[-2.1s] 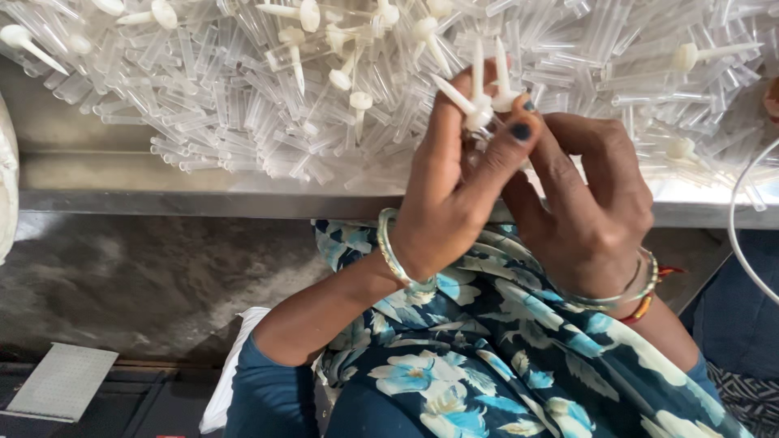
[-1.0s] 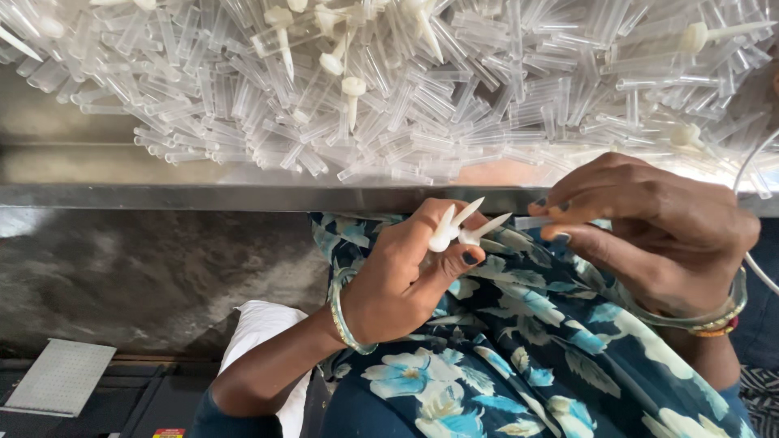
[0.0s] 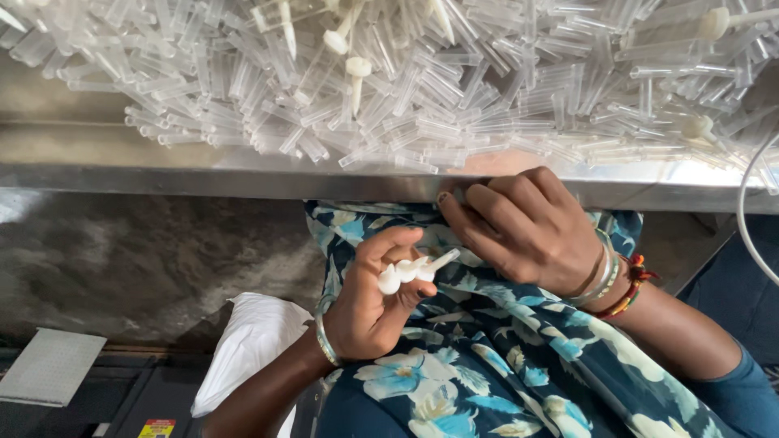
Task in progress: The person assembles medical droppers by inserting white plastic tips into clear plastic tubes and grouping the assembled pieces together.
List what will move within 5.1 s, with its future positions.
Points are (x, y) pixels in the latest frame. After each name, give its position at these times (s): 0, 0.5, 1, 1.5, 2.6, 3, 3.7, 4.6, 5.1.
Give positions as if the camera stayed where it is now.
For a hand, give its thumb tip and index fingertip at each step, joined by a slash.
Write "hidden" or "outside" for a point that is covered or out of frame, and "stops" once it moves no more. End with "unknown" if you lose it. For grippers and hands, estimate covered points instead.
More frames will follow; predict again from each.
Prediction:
small bunch of white-tipped droppers: (405, 273) (432, 261) (441, 255) (443, 255) (453, 269) (448, 258) (453, 253) (459, 258) (468, 268)
clear plastic tube: (446, 258) (471, 247) (481, 242) (483, 242) (480, 246) (479, 247) (480, 243) hidden hidden
clear plastic tube: hidden hidden hidden hidden hidden hidden (575, 134) (493, 241) (480, 263)
left hand: (424, 288)/(411, 231) (445, 278)/(437, 215) (457, 273)/(446, 205) (460, 271)/(446, 202) (452, 288)/(467, 223) (462, 275)/(455, 202) (469, 267)/(472, 213) (478, 272)/(474, 210) (471, 279)/(474, 211)
right hand: (471, 217)/(447, 198) (545, 203)/(540, 196) (543, 244)/(532, 204) (551, 241)/(542, 204) (493, 274)/(487, 254) (508, 241)/(508, 205) (563, 133)/(575, 116) (523, 256)/(511, 233) (501, 274)/(499, 257)

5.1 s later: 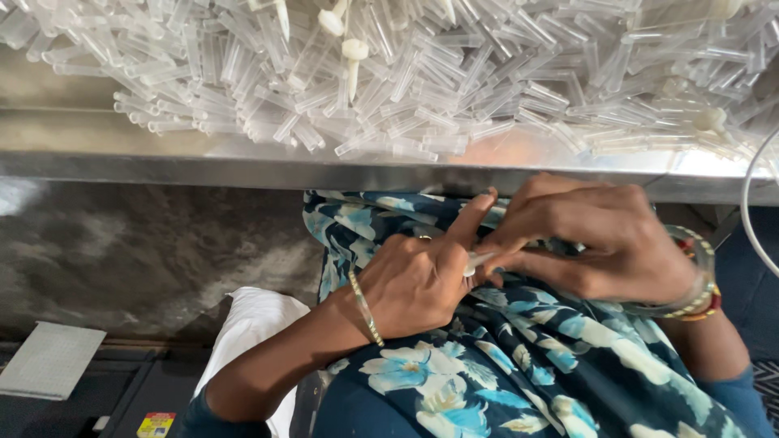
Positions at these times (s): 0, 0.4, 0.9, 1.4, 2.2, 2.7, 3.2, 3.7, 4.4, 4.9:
small bunch of white-tipped droppers: (471, 263) (101, 121) hidden hidden hidden hidden hidden hidden hidden hidden
large bunch of white-tipped droppers: hidden hidden hidden hidden hidden (460, 69) (465, 80) (204, 40) (299, 40) (333, 22)
left hand: (474, 275)/(478, 204) (322, 154)/(273, 76) (208, 87)/(143, 21) (214, 46)/(197, 4) (417, 67)/outside (443, 66)/(464, 14) (507, 46)/(481, 16) (254, 49)/(227, 10) (356, 26)/outside (337, 43)/outside
right hand: (506, 269)/(504, 252) (591, 186)/(602, 166) (605, 257)/(598, 228) (624, 328)/(613, 309) (651, 377)/(639, 351) (645, 303)/(644, 279) (579, 105)/(574, 90) outside (658, 50)/outside outside

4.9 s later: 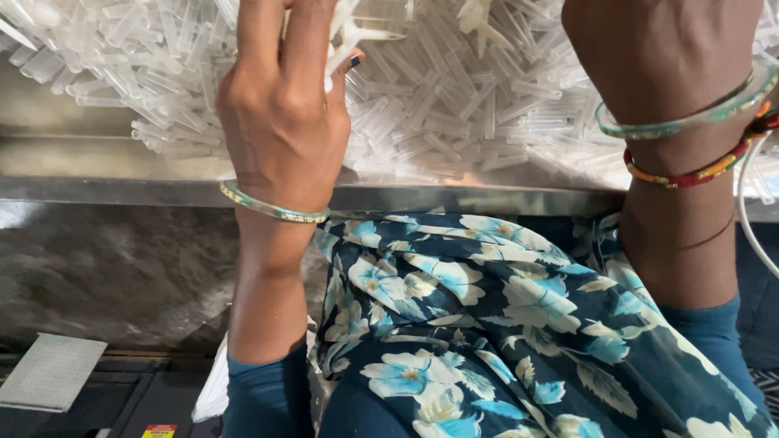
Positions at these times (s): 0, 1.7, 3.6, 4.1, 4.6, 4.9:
large bunch of white-tipped droppers: (338, 43) (140, 19) (269, 12) (301, 27) (333, 42) (352, 52)
left hand: (342, 62)/outside outside (351, 14)/outside unknown
right hand: outside (435, 43)/(417, 11) outside/(600, 13) (666, 7)/(660, 20) (668, 5)/outside (643, 49)/(659, 14)

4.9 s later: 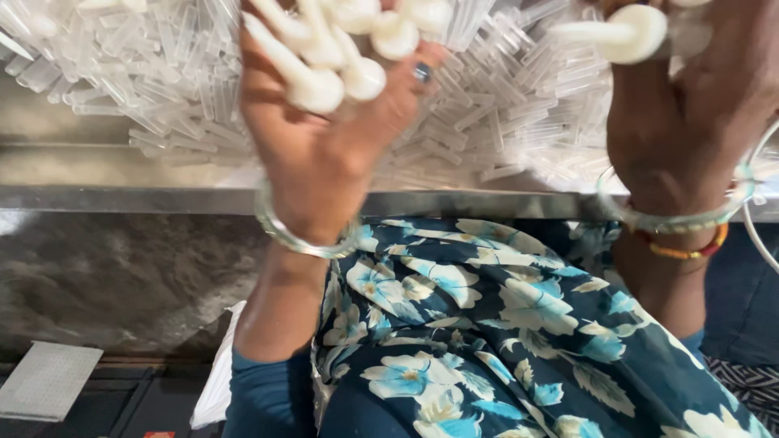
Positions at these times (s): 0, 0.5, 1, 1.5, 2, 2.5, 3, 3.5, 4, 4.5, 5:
large bunch of white-tipped droppers: (343, 51) (489, 56) (480, 68) (381, 57) (476, 119) (488, 249) (444, 251) (448, 258) (456, 263) (444, 252) (439, 248)
clear plastic tube: hidden hidden hidden hidden hidden hidden hidden (505, 254) (508, 254) (498, 241) (495, 236)
left hand: (416, 73)/(366, 20) (551, 111)/(497, 37) (525, 116)/(482, 39) (436, 67)/(429, 44) (515, 185)/(467, 75) (494, 296)/(503, 198) (463, 291)/(454, 209) (464, 299)/(456, 213) (467, 306)/(470, 223) (461, 292)/(452, 205) (459, 289)/(449, 200)
right hand: (630, 46)/(644, 11) (518, 112)/(576, 6) (546, 142)/(585, 63) (527, 171)/(565, 126) (529, 166)/(549, 159) (529, 256)/(542, 234) (587, 114)/(613, 90) (558, 253)/(550, 245) (529, 277)/(525, 263) (545, 157)/(555, 130) (599, 144)/(591, 117)

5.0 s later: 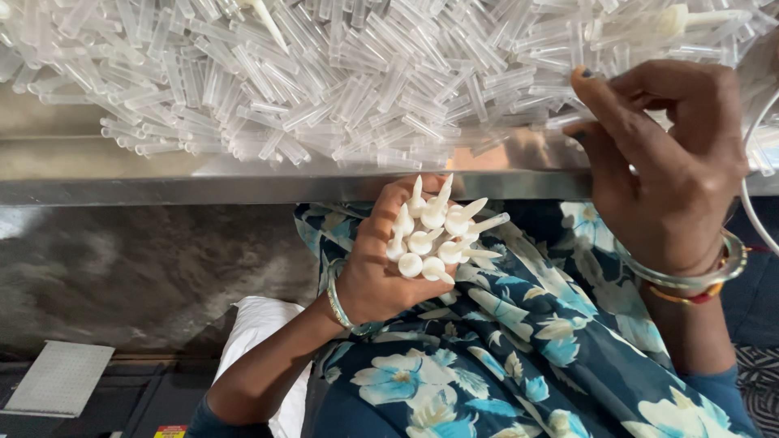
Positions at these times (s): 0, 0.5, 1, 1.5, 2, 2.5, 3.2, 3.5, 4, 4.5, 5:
large bunch of white-tipped droppers: (433, 237) (429, 234) (429, 233) (427, 232) (442, 238) (435, 231) (446, 245) (435, 233) (430, 242) (445, 251) (436, 241)
clear plastic tube: (492, 223) (486, 221) (484, 217) (486, 213) (491, 226) (490, 214) (495, 229) (490, 217) (488, 229) (496, 241) (497, 232)
clear plastic tube: hidden hidden hidden (509, 242) (480, 255) (489, 248) (491, 249) (492, 250) (488, 261) (493, 271) (492, 263)
clear plastic tube: hidden hidden hidden hidden hidden hidden (480, 254) (477, 236) (473, 251) (488, 264) (481, 249)
clear plastic tube: hidden hidden hidden hidden hidden hidden hidden hidden (503, 213) (493, 230) (479, 222)
left hand: (455, 280)/(442, 187) (453, 274)/(436, 188) (453, 267)/(429, 188) (453, 274)/(429, 184) (465, 275)/(443, 184) (456, 269)/(435, 177) (462, 275)/(451, 193) (456, 271)/(439, 182) (452, 277)/(436, 187) (454, 287)/(457, 197) (453, 278)/(445, 185)
right hand: (600, 121)/(589, 91) (547, 114)/(542, 93) (563, 113)/(569, 98) (540, 262)/(539, 239) (502, 272)/(498, 257) (554, 104)/(556, 99) (497, 267)/(504, 247) (523, 176)/(528, 170) (544, 212)/(548, 195) (537, 247)/(533, 229) (534, 125)/(532, 120)

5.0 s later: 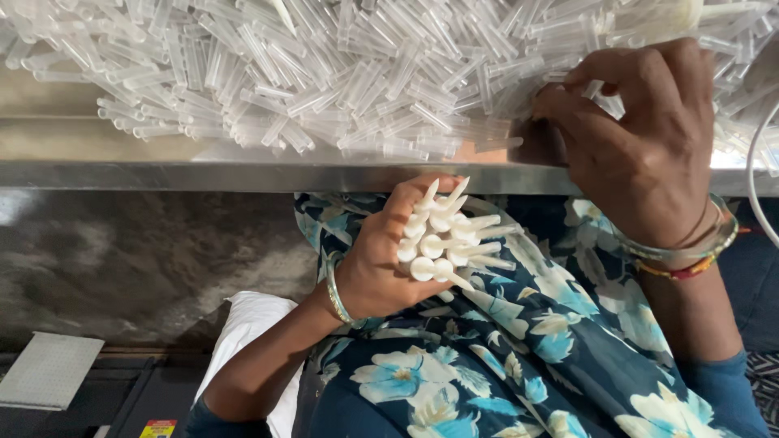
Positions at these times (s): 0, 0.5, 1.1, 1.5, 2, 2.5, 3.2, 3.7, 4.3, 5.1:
large bunch of white-tipped droppers: (441, 240) (444, 247) (447, 247) (444, 253) (450, 257) (452, 260) (467, 267) (447, 247) stops
clear plastic tube: (503, 231) (505, 235) (508, 239) (502, 248) (507, 254) (508, 259) (525, 273) (504, 244) stops
clear plastic tube: (497, 263) (498, 268) (499, 269) (496, 274) (499, 277) (500, 280) (500, 274) stops
clear plastic tube: (486, 248) (493, 257) (494, 257) (490, 265) (496, 268) (498, 272) (507, 282) (496, 260) stops
clear plastic tube: hidden (522, 233) (502, 234) (505, 244) (509, 248) (511, 250) (516, 259) (509, 239) stops
clear plastic tube: hidden hidden hidden (505, 197) (506, 202) (506, 206) (489, 229) (477, 198) stops
clear plastic tube: hidden hidden hidden hidden hidden hidden hidden hidden (573, 111) (520, 105)
left hand: (457, 277)/(451, 183) (459, 284)/(458, 188) (462, 282)/(458, 191) (454, 289)/(461, 202) (453, 287)/(469, 205) (447, 286)/(472, 207) (447, 291)/(474, 185) (457, 284)/(462, 187) (455, 287)/(469, 210) (454, 286)/(464, 188)
right hand: (544, 124)/(542, 118) (571, 260)/(574, 246) (531, 122)/(526, 117) (546, 200)/(543, 183) (584, 202)/(565, 180) (540, 215)/(549, 196) (516, 236)/(522, 217) (583, 92)/(569, 78) (573, 109)/(573, 72) (523, 124)/(522, 88)

